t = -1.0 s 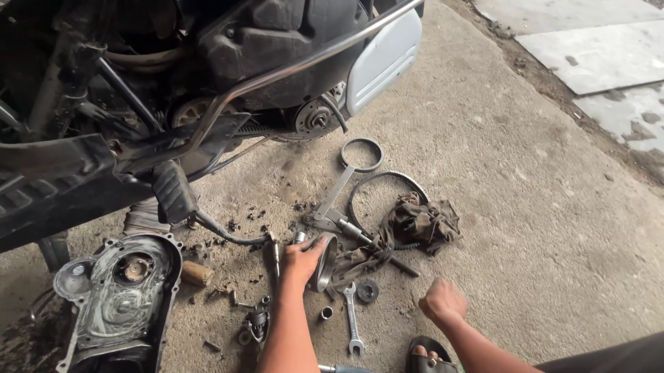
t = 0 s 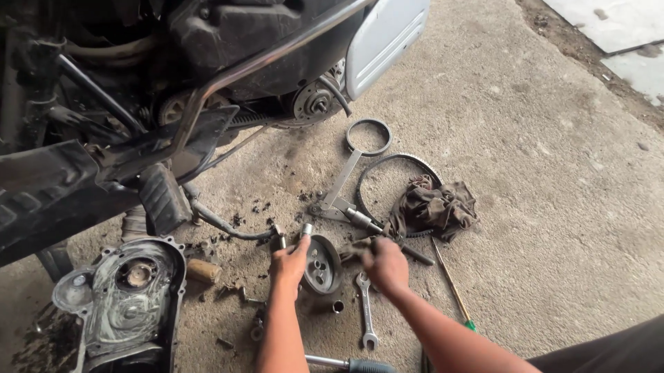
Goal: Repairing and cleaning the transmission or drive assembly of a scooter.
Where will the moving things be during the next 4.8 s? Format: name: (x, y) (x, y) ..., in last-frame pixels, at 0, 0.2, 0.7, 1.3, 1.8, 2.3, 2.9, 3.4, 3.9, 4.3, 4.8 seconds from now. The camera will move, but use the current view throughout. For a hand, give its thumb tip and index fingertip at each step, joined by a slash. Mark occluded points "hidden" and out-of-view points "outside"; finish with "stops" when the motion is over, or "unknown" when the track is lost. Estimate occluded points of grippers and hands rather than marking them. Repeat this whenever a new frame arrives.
round metal clutch bell: (321, 265) (324, 268) (318, 276) (326, 279) (324, 281) (326, 287) (328, 277) (328, 274) (327, 269) (329, 276) (329, 284)
left hand: (307, 237)/(298, 250) (316, 232)/(307, 243) (317, 243)/(302, 258) (322, 235)/(305, 248) (320, 238)/(310, 253) (324, 239)/(312, 252) (319, 240)/(315, 257) (319, 236)/(309, 251) (316, 232)/(311, 251) (323, 230)/(312, 248) (327, 233)/(312, 248)
right hand: (367, 247)/(370, 253) (379, 242)/(383, 243) (360, 241)/(367, 246) (335, 265)/(330, 265) (344, 291)/(331, 285) (334, 306)/(326, 302) (387, 198)/(381, 192) (385, 238)/(401, 253) (388, 203)/(382, 206) (336, 267)/(327, 254) (344, 299)/(336, 282)

